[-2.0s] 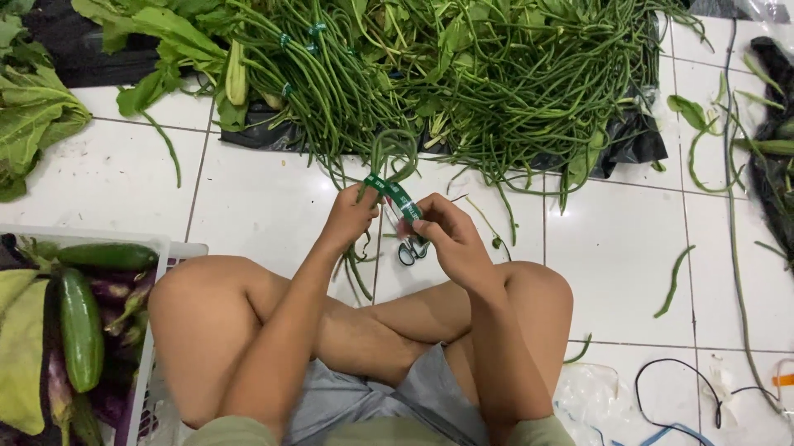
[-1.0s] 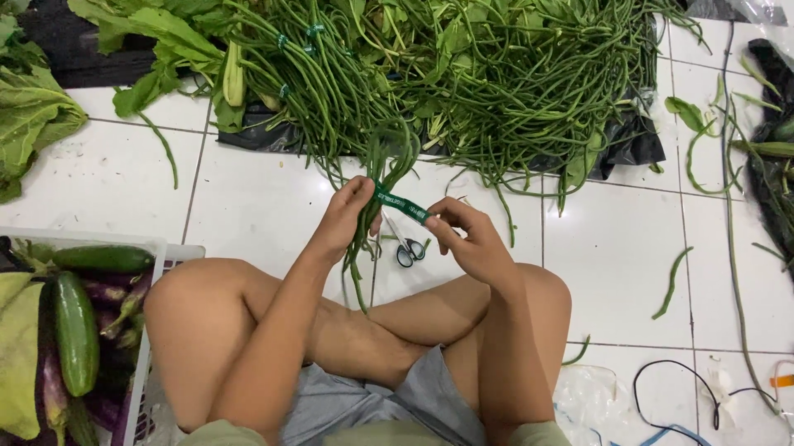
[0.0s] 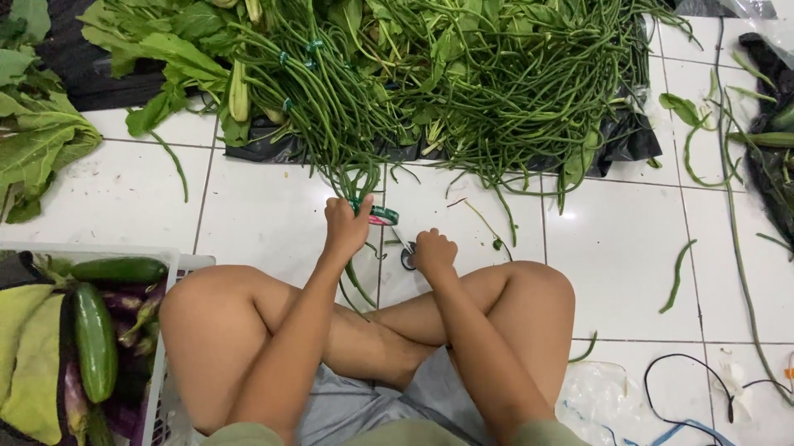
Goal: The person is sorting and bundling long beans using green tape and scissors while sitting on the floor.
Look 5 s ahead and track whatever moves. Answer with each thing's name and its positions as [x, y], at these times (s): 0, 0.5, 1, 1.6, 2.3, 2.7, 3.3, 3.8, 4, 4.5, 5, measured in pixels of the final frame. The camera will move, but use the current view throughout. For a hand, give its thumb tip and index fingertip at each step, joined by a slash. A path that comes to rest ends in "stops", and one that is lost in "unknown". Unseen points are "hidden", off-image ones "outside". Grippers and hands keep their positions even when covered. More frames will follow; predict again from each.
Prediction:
green tape roll: [382, 217] [380, 206] [392, 205] [401, 207] [402, 215] [402, 221] [402, 219] [403, 223] [401, 220] [407, 199] [407, 199]
black-handled scissors: [407, 249] [424, 246] [387, 257] [389, 249] [385, 247] [384, 248] [383, 249] [388, 250] [392, 250] [398, 242] [407, 269]
looped bundle of long beans: [356, 213] [354, 212] [357, 212] [364, 210] [366, 212] [368, 217] [370, 218] [364, 213] [362, 212] [355, 208] [326, 192]
left hand: [369, 197]/[355, 208] [358, 193]/[346, 202] [362, 188]/[348, 198] [371, 192]/[354, 200] [375, 199]/[360, 206] [382, 201]/[366, 209] [382, 202]/[365, 210] [388, 196]/[364, 205] [376, 208]/[374, 216] [367, 205]/[368, 212] [335, 186]/[318, 176]
right hand: [418, 258]/[425, 248] [432, 258]/[443, 261] [388, 253]/[386, 277] [388, 243]/[382, 271] [388, 245]/[381, 268] [386, 247]/[378, 271] [384, 249]/[376, 270] [391, 247]/[382, 274] [399, 244]/[387, 272] [411, 240]/[396, 266] [416, 281]/[422, 273]

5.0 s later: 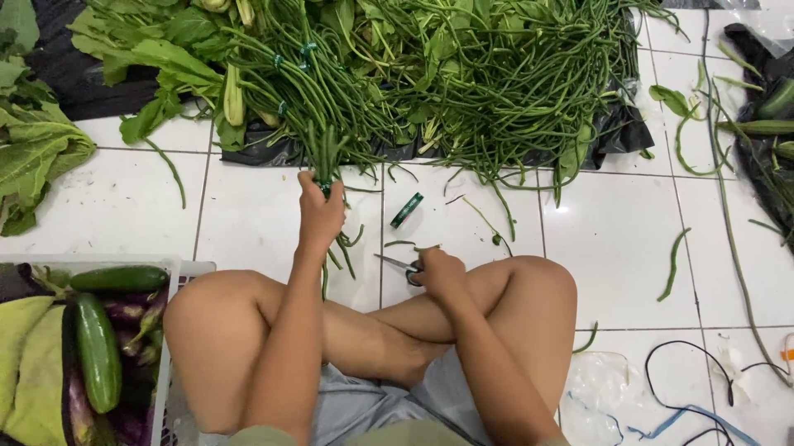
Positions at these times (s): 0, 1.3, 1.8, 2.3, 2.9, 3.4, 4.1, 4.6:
black-handled scissors: [408, 266] [398, 283] stops
looped bundle of long beans: [325, 192] [367, 106] [325, 71] stops
bunch of long beans: hidden hidden hidden hidden hidden hidden [402, 204] [389, 189]
left hand: [335, 186]/[318, 177] [320, 152]/[325, 151] [353, 164]/[352, 165] [405, 190]/[400, 183] [404, 191]/[401, 191] [400, 187]/[399, 187] [392, 175]/[418, 202] [393, 178]/[398, 171]
right hand: [417, 278]/[423, 269] [359, 136]/[355, 140] [359, 136]/[362, 121] [504, 162]/[507, 155] [528, 148]/[529, 134] [543, 138]/[534, 128] [410, 209]/[408, 211] [406, 236]/[405, 231]

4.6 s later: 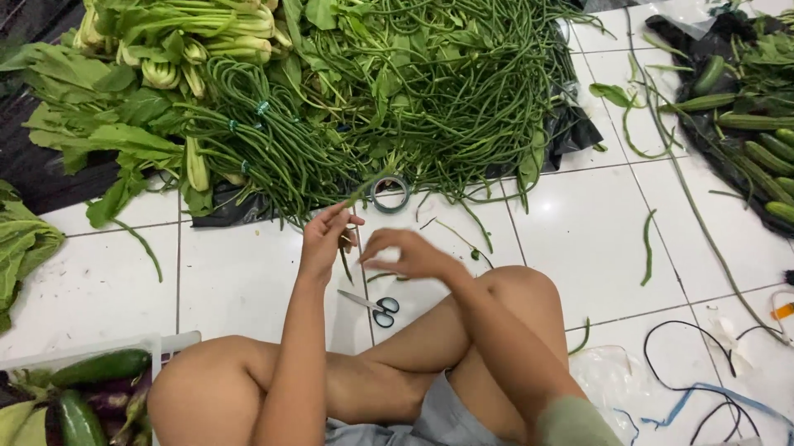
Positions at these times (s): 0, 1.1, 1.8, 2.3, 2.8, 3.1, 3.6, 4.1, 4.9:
bunch of long beans: [344, 223] [344, 223] [361, 233] [378, 239] [369, 242] [330, 208] [296, 196] [288, 199] [342, 214]
left hand: [345, 212]/[350, 204] [339, 208]/[351, 207] [357, 208]/[371, 213] [372, 207]/[397, 225] [379, 228]/[390, 235] [331, 199]/[349, 202] [289, 190]/[310, 191] [283, 193]/[299, 192] [339, 203]/[355, 211]
right hand: [366, 268]/[364, 263] [440, 168]/[436, 163] [407, 228]/[402, 217] [366, 298]/[359, 292] [350, 332]/[343, 332] [416, 235]/[411, 244] [455, 164]/[458, 160] [418, 171]/[409, 167] [419, 156]/[418, 148]

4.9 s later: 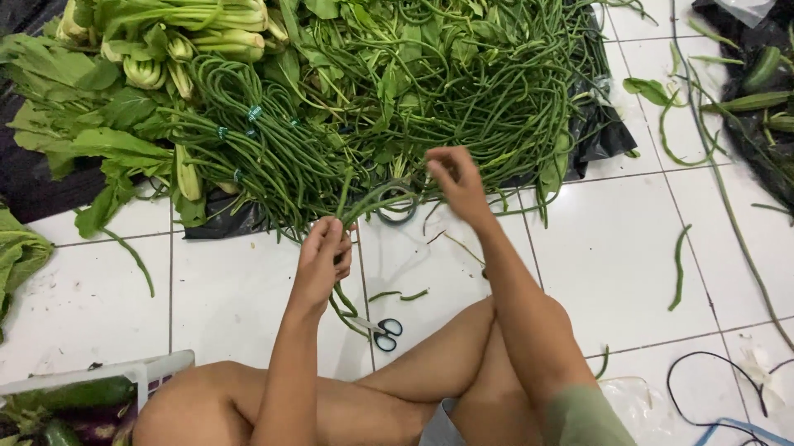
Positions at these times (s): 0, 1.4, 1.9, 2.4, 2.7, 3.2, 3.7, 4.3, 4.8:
bunch of long beans: [337, 233] [331, 235] [334, 255] [331, 250] [329, 238] [326, 231] [317, 234] [343, 267] [301, 288]
left hand: [333, 221]/[352, 228] [322, 220]/[342, 225] [316, 216]/[358, 231] [332, 226]/[346, 229] [329, 222]/[343, 238] [324, 219]/[340, 235] [311, 217]/[326, 234] [350, 226]/[356, 234] [340, 294]/[322, 279]
right hand: [427, 164]/[427, 154] [426, 196]/[425, 184] [333, 363]/[321, 361] outside [394, 316]/[391, 319] [492, 182]/[488, 163] [466, 159]/[461, 159] [331, 324]/[318, 339] [305, 371]/[294, 355]

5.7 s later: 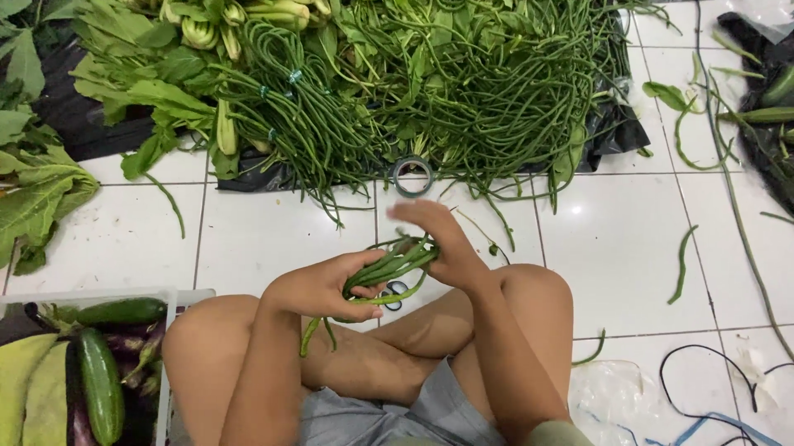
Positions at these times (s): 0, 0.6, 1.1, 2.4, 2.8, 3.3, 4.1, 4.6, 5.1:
bunch of long beans: [387, 264] [384, 216] [392, 180] [384, 227] [378, 220] [373, 221] [378, 223] [377, 228] [350, 218]
left hand: [380, 314]/[401, 284] [364, 233]/[352, 238] [348, 195]/[364, 204] [409, 245]/[376, 223] [395, 237]/[366, 224] [384, 216]/[366, 222] [389, 231]/[370, 225] [399, 243]/[370, 224] [367, 227]/[361, 219]
right hand: [391, 253]/[392, 214] [440, 219]/[428, 232] [450, 192]/[424, 207] [430, 195]/[394, 196] [417, 191]/[393, 192] [415, 201]/[413, 179] [404, 205]/[406, 182] [395, 221]/[397, 188] [405, 195]/[407, 184]

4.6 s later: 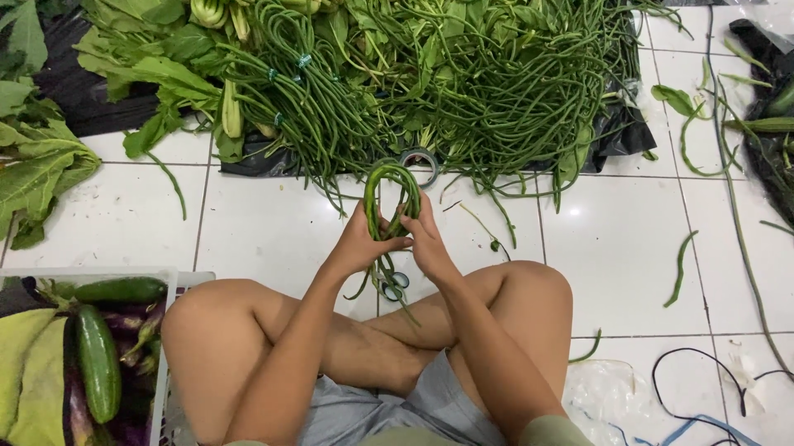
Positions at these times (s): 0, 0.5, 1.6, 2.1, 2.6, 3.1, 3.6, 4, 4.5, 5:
green tape roll: [418, 167] [418, 169] [408, 167] [382, 184] [401, 196] [392, 209] [393, 209] [394, 209] [398, 211] [391, 212]
bunch of long beans: [388, 223] [362, 211] [338, 201] [336, 215] [345, 217] [344, 209] [363, 214] [366, 215] [367, 214] [343, 215]
left hand: [412, 238]/[382, 218] [379, 222]/[372, 213] [353, 190]/[360, 196] [353, 201]/[361, 197] [359, 205]/[379, 201] [358, 203]/[368, 204] [383, 217]/[380, 213] [383, 218]/[381, 212] [384, 218]/[381, 216] [363, 214]/[369, 218]
right hand: [408, 216]/[410, 183] [416, 190]/[418, 180] [413, 195]/[406, 210] [402, 217]/[448, 192] [423, 208]/[418, 189] [408, 220]/[407, 192] [414, 205]/[416, 196] [418, 204]/[421, 204] [425, 204]/[425, 207] [448, 197]/[445, 202]

